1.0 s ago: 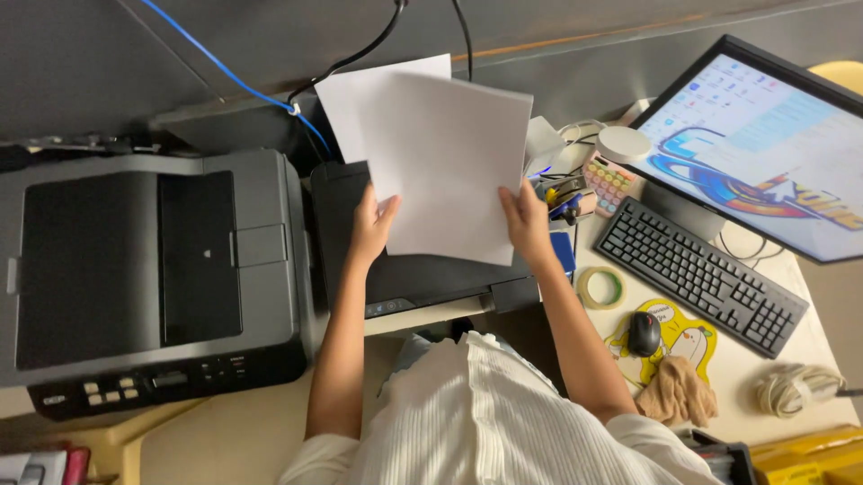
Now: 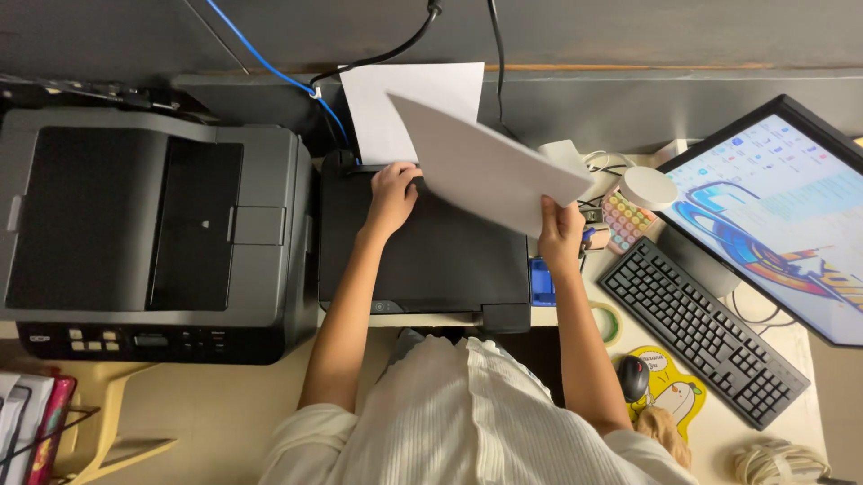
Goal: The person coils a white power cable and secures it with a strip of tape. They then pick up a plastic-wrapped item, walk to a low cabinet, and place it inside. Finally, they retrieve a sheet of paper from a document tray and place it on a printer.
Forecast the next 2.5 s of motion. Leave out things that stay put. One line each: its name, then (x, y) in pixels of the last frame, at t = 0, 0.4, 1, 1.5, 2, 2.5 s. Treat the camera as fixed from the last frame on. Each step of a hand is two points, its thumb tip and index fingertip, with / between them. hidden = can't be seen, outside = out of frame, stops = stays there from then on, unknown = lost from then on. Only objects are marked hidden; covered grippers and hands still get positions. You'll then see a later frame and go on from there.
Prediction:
stack of white paper: (485, 168) (396, 208) (395, 176) (402, 151) (386, 124) (389, 131)
left hand: (414, 188)/(419, 171) (368, 177)/(365, 158) (331, 145)/(333, 137) (335, 151)/(335, 140) (330, 149)/(319, 134) (335, 148)/(319, 133)
right hand: (547, 198)/(546, 190) (451, 183)/(454, 164) (431, 134)/(432, 126) (448, 135)/(447, 122) (439, 148)/(455, 152) (448, 135)/(460, 120)

